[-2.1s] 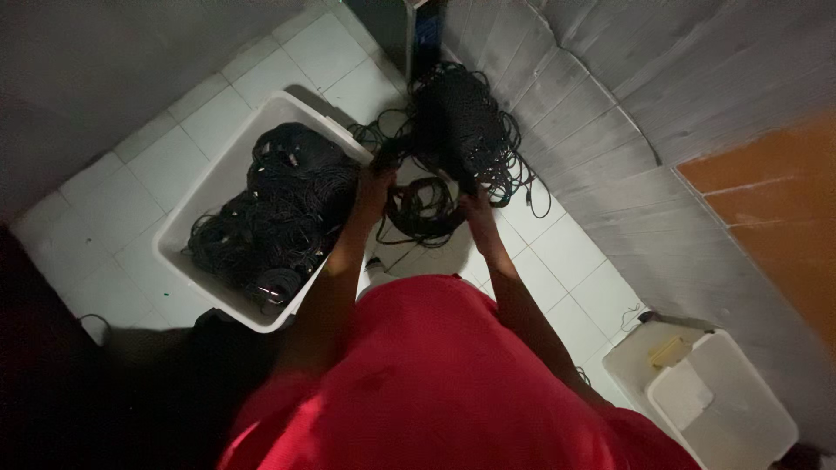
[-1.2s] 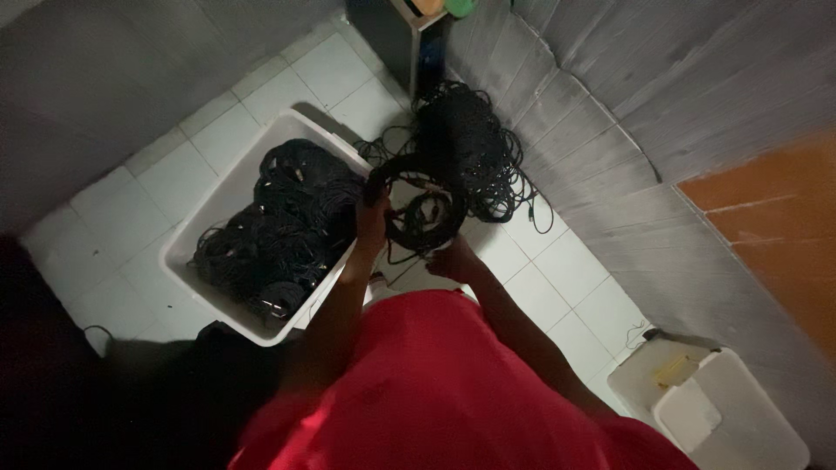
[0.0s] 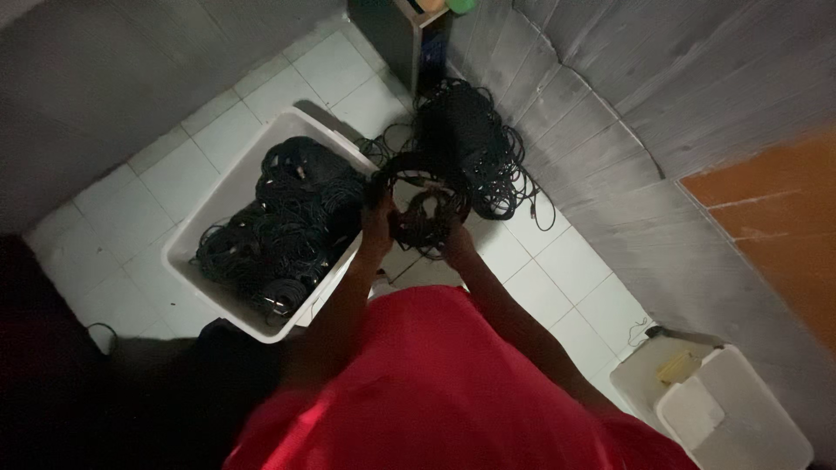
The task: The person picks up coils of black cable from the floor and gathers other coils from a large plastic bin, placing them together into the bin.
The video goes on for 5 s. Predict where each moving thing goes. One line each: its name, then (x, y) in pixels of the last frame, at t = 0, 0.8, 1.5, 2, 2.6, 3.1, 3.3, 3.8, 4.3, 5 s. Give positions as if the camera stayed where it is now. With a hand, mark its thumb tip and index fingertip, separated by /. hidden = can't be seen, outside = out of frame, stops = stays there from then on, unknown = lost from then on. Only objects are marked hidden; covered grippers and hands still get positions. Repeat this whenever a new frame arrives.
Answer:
coil of black cable: (418, 202) (416, 200) (419, 213) (398, 204) (350, 199) stops
left hand: (388, 195)/(387, 210) (382, 195)/(385, 202) (384, 207)/(389, 209) (362, 203)/(365, 213) (318, 201)/(327, 214) (341, 212)/(336, 223) (352, 215)/(342, 224) (336, 196)/(320, 193) (350, 202)/(334, 199) (357, 210)/(342, 208)
right hand: (437, 238)/(437, 225) (443, 208)/(484, 189) (431, 220)/(451, 186) (427, 202)/(426, 210) (383, 186)/(375, 185) (368, 179)/(364, 189) (369, 188)/(372, 193) (373, 200)/(379, 189) stops

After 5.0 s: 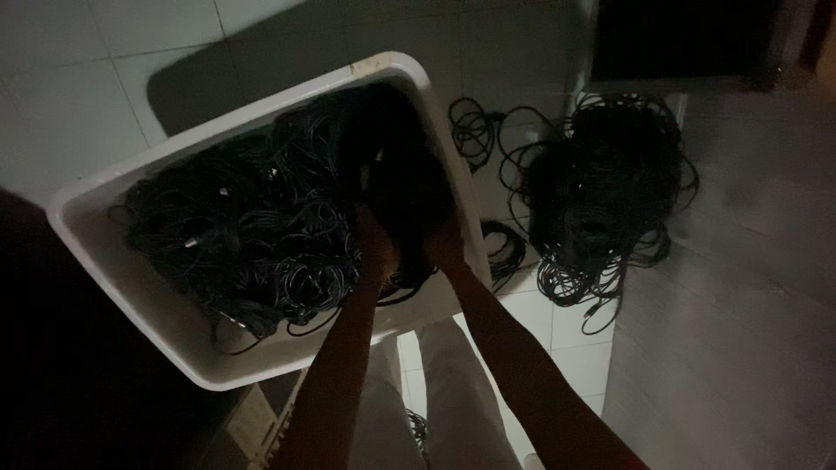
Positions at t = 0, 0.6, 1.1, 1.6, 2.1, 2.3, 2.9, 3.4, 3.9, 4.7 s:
coil of black cable: (405, 219) (395, 258) (395, 258) hidden hidden hidden hidden hidden hidden hidden
coil of black cable: (502, 253) (502, 253) (502, 253) (502, 253) (494, 291) (492, 282) (535, 353) outside outside outside
left hand: (398, 226)/(378, 203) (399, 287)/(391, 269) (438, 364)/(437, 359) (476, 334)/(468, 332) (483, 292)/(482, 280) (487, 288)/(485, 276) (506, 366)/(502, 345) outside outside outside
right hand: (421, 226)/(441, 210) (422, 280)/(442, 262) (446, 364)/(451, 352) (482, 346)/(485, 340) (498, 280)/(514, 275) (497, 272)/(506, 274) (501, 352)/(493, 349) outside outside outside

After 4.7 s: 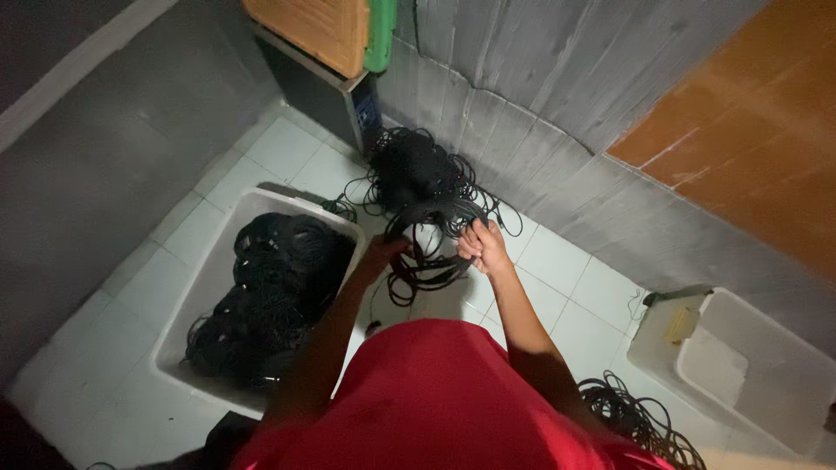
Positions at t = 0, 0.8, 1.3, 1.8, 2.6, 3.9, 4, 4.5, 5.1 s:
coil of black cable: (431, 245) (431, 240) (429, 256) (426, 253) (431, 245) (421, 232) (421, 233) (422, 232) (415, 237)
left hand: (401, 245)/(410, 246) (397, 230)/(406, 236) (416, 232)/(409, 237) (421, 238)/(418, 224) (404, 227)/(393, 230) (415, 226)/(405, 231) (416, 231)/(408, 234) (399, 234)/(396, 221) (385, 238)/(387, 237)
right hand: (479, 219)/(482, 243) (456, 229)/(458, 228) (448, 240)/(450, 213) (443, 239)/(443, 238) (445, 228)/(449, 236) (441, 222)/(434, 220) (441, 221)/(435, 219) (449, 215)/(453, 223) (442, 240)/(438, 213)

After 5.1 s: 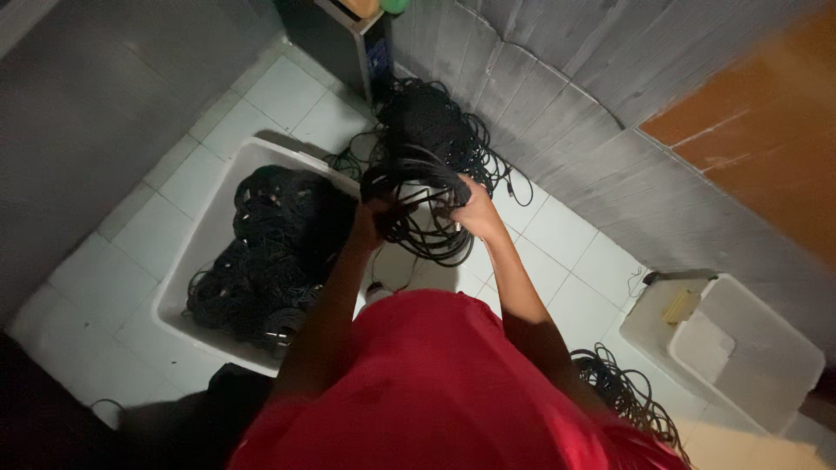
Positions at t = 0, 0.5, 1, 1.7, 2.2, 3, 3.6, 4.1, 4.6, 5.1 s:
coil of black cable: (418, 204) (417, 203) (416, 206) (422, 218) (427, 212) (420, 205) (413, 204) (366, 206) (314, 219) (275, 244)
left hand: (385, 203)/(387, 202) (393, 193)/(396, 193) (394, 204)/(394, 203) (415, 219)/(413, 212) (422, 223)/(426, 217) (408, 198)/(398, 181) (391, 205)/(382, 208) (333, 212)/(315, 208) (268, 228)/(263, 224) (226, 255)/(225, 255)
right hand: (447, 209)/(444, 181) (442, 204)/(438, 195) (444, 197)/(439, 188) (437, 202)/(439, 197) (439, 189)/(439, 180) (438, 201)/(433, 195) (436, 176)/(440, 188) (378, 177)/(376, 181) (300, 181)/(310, 189) (239, 204)/(241, 215)

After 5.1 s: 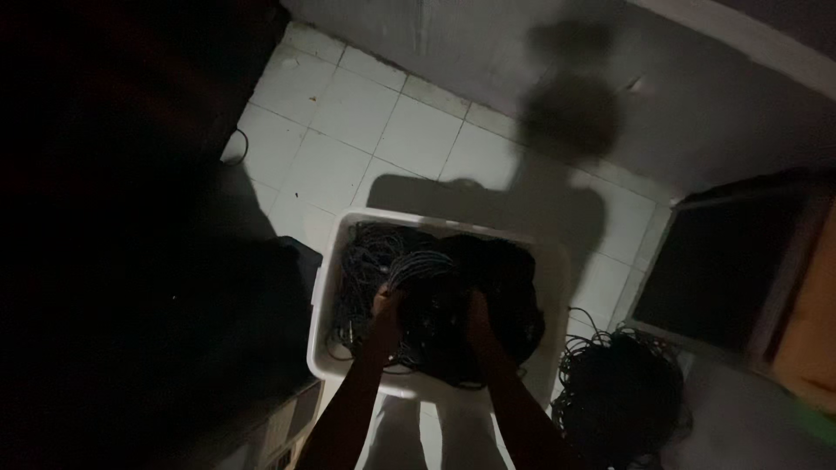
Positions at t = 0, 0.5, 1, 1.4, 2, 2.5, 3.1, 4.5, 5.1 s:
left hand: (406, 289)/(405, 277) (407, 280)/(393, 266) (418, 281)/(407, 257) (422, 285)/(411, 260) (420, 280)/(407, 257) (429, 311)/(432, 299) (432, 425)/(440, 411) (531, 444)/(525, 434) (559, 409)/(568, 399)
right hand: (466, 286)/(453, 278) (448, 267)/(448, 266) (431, 286)/(444, 265) (428, 280)/(445, 261) (429, 279)/(442, 260) (437, 311)/(452, 295) (433, 434)/(451, 423) (515, 451)/(518, 449) (560, 420)/(577, 427)

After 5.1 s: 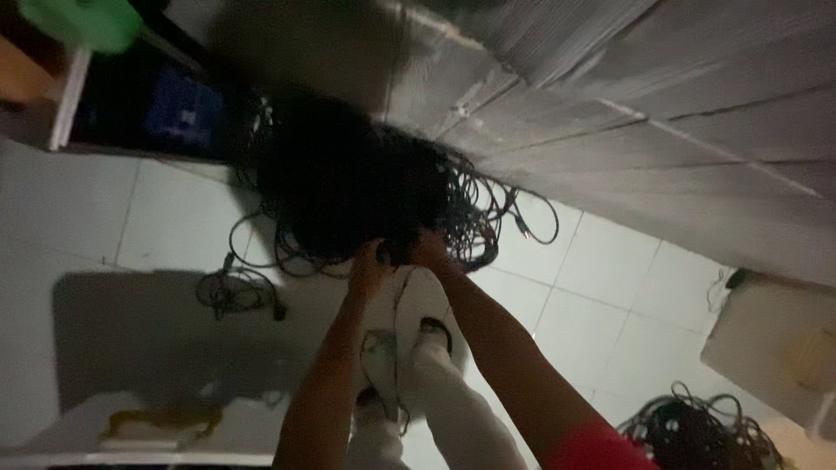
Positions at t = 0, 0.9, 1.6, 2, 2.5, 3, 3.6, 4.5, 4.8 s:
smaller coil of black cable: (402, 243) outside outside outside outside outside outside outside outside
left hand: (391, 257)/(380, 241) (415, 452)/(412, 439) outside outside outside outside outside outside outside
right hand: (409, 249)/(418, 224) outside outside outside outside outside outside outside outside

